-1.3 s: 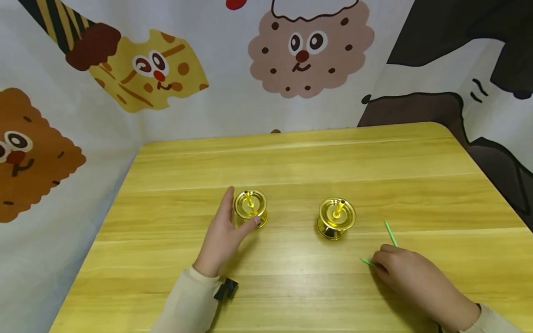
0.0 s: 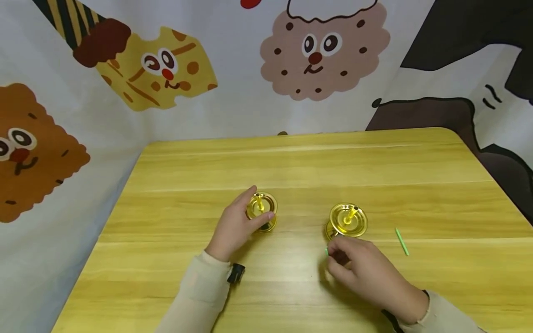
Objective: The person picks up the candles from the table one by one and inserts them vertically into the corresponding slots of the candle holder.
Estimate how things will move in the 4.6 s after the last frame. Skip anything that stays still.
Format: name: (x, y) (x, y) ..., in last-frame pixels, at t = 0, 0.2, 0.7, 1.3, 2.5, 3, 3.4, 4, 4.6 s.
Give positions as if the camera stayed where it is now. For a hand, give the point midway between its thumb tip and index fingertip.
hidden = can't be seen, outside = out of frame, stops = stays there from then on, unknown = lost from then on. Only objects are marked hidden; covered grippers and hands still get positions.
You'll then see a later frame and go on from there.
thin green candle: (326, 252) (314, 238) (283, 210) (263, 190) (256, 189) (257, 190) stops
left hand: (266, 200) (265, 200) (265, 200) (264, 199) (267, 198) (265, 200) (257, 193) (253, 187) (311, 206)
right hand: (330, 261) (317, 247) (285, 218) (264, 195) (257, 193) (259, 197) (263, 200) (299, 231) (368, 246)

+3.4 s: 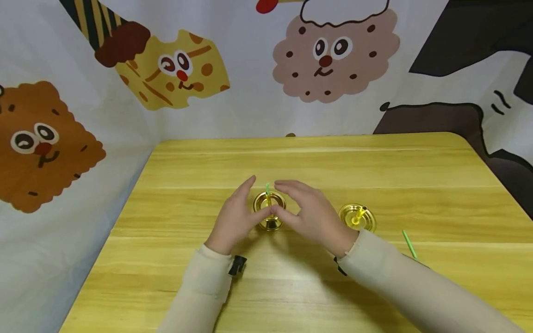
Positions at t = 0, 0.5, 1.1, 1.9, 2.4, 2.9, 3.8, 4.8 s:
thin green candle: (410, 244) (410, 244) (410, 244) (410, 244) (410, 234) (406, 234) (402, 228) (384, 198)
left hand: (267, 191) (265, 184) (323, 202) (357, 212) (368, 217) stops
right hand: (274, 198) (309, 228) (378, 244) (410, 236) (414, 246) (413, 243) (407, 229) (389, 202)

